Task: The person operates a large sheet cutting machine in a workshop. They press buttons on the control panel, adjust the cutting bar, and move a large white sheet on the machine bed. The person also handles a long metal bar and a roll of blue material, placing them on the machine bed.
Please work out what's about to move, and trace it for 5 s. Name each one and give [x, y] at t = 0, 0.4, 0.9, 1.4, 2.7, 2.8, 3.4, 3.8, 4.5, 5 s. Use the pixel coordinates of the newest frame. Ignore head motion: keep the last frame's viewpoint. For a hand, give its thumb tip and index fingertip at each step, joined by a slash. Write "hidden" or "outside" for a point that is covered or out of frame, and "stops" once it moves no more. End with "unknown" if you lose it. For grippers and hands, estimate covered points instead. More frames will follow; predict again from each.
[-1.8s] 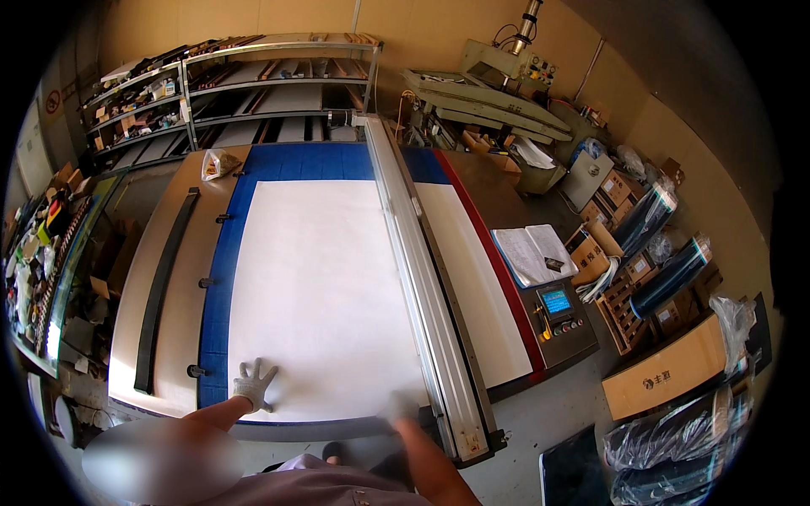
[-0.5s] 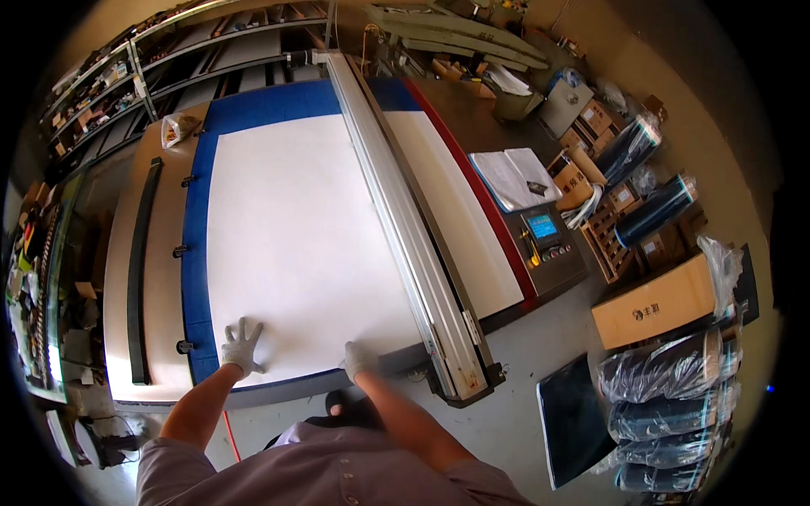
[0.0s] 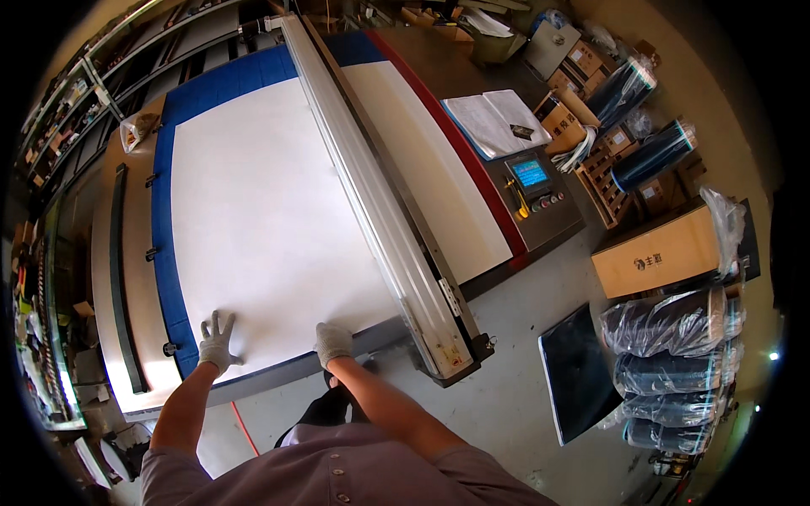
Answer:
right hand: [324, 337]/[323, 337] [322, 336]/[322, 334] [325, 338]/[333, 328] [291, 353]/[301, 343] stops

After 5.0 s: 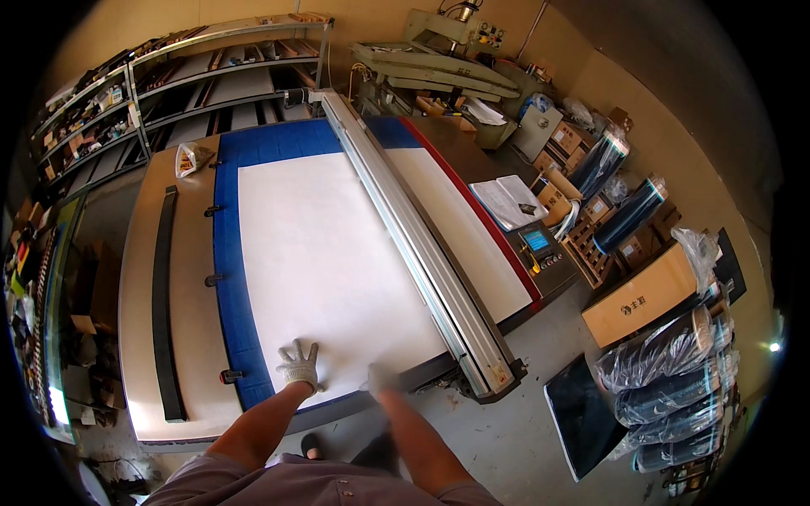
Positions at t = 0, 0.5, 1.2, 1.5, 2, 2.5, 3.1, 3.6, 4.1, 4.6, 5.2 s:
right hand: [363, 385]/[373, 373] [363, 386]/[374, 373] [364, 386]/[374, 374] [368, 379]/[374, 372] [329, 386]/[334, 373] [276, 421]/[271, 406] [269, 436]/[262, 422] [286, 401]/[284, 386] [366, 383]/[374, 372] stops

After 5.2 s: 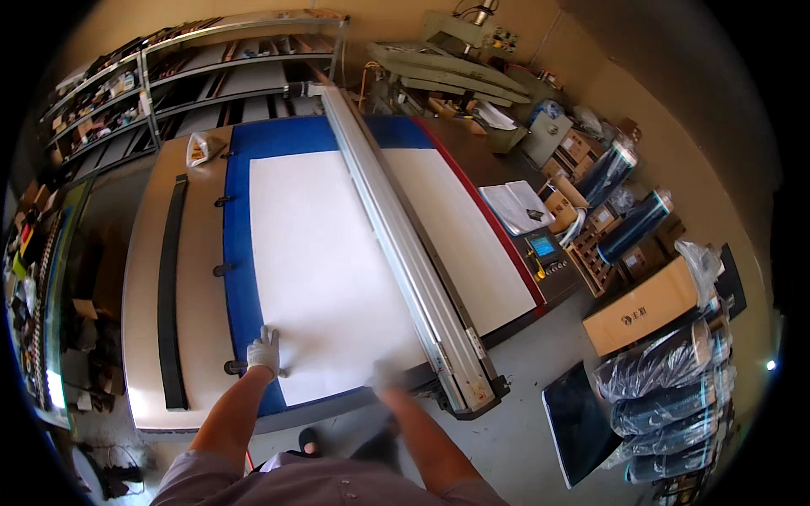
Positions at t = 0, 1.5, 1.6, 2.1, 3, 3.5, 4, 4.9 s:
right hand: [367, 380]/[378, 371] [346, 386]/[354, 376] [347, 384]/[355, 377] stops

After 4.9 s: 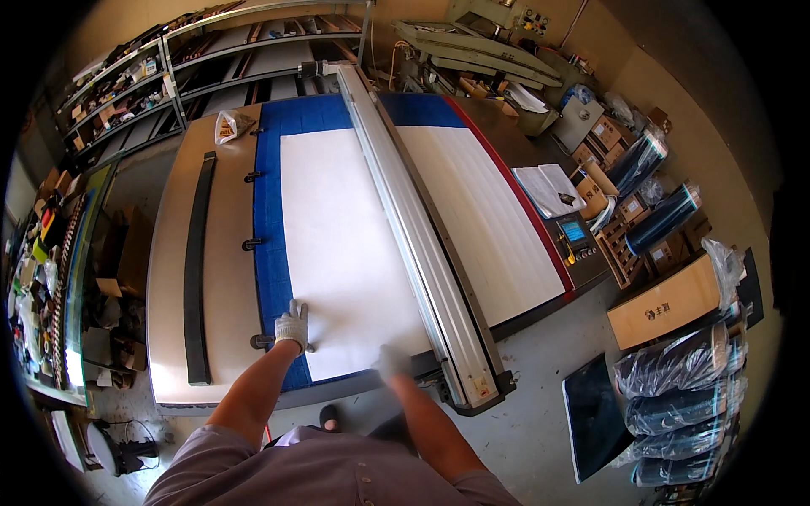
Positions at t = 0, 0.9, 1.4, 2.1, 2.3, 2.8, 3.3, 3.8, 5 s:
right hand: [376, 361]/[384, 357] [376, 360]/[385, 358] [374, 362]/[384, 355] [376, 362]/[384, 355] [377, 362]/[385, 356] [375, 362]/[383, 356] [373, 363]/[382, 356] [376, 361]/[384, 357] [349, 367]/[354, 363]

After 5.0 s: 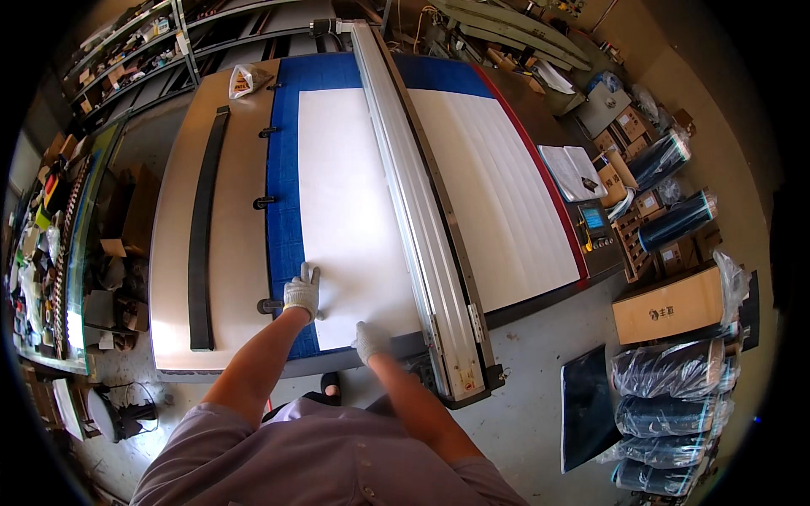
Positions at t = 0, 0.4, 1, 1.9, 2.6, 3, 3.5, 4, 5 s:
left hand: [321, 320]/[315, 268] [321, 320]/[315, 268] [319, 321]/[314, 267] [301, 320]/[305, 263] [289, 322]/[299, 264] [287, 323]/[298, 265] [287, 323]/[296, 264] [293, 323]/[297, 264] [301, 320]/[303, 263]
right hand: [356, 337]/[362, 332] [358, 336]/[362, 332] [359, 336]/[360, 333] [514, 319]/[520, 315] [545, 292]/[547, 278] [551, 277]/[553, 275] [550, 277]/[551, 274] [552, 282]/[550, 277] [471, 450]/[470, 450]

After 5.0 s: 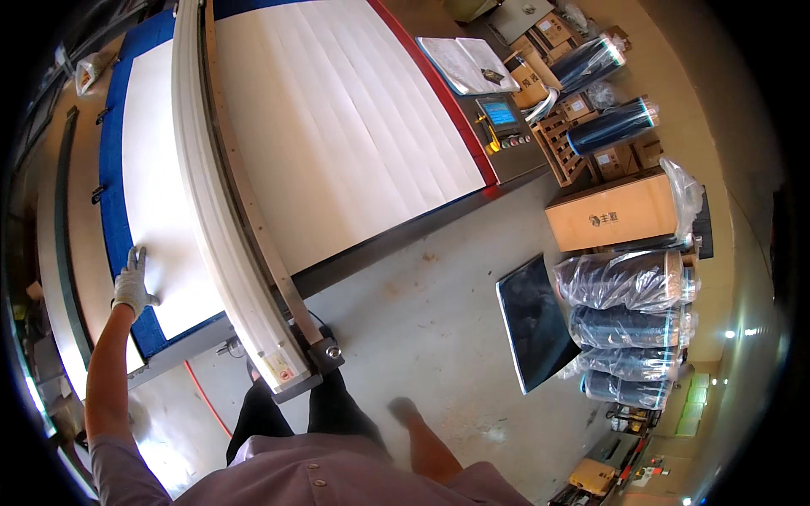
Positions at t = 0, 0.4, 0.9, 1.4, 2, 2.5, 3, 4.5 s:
right hand: [394, 407]/[393, 407] [364, 401]/[359, 398] [352, 422]/[351, 420] [354, 414]/[352, 413] [353, 405]/[354, 404] [350, 405]/[351, 403] [352, 403]/[352, 402] [346, 407]/[348, 404]

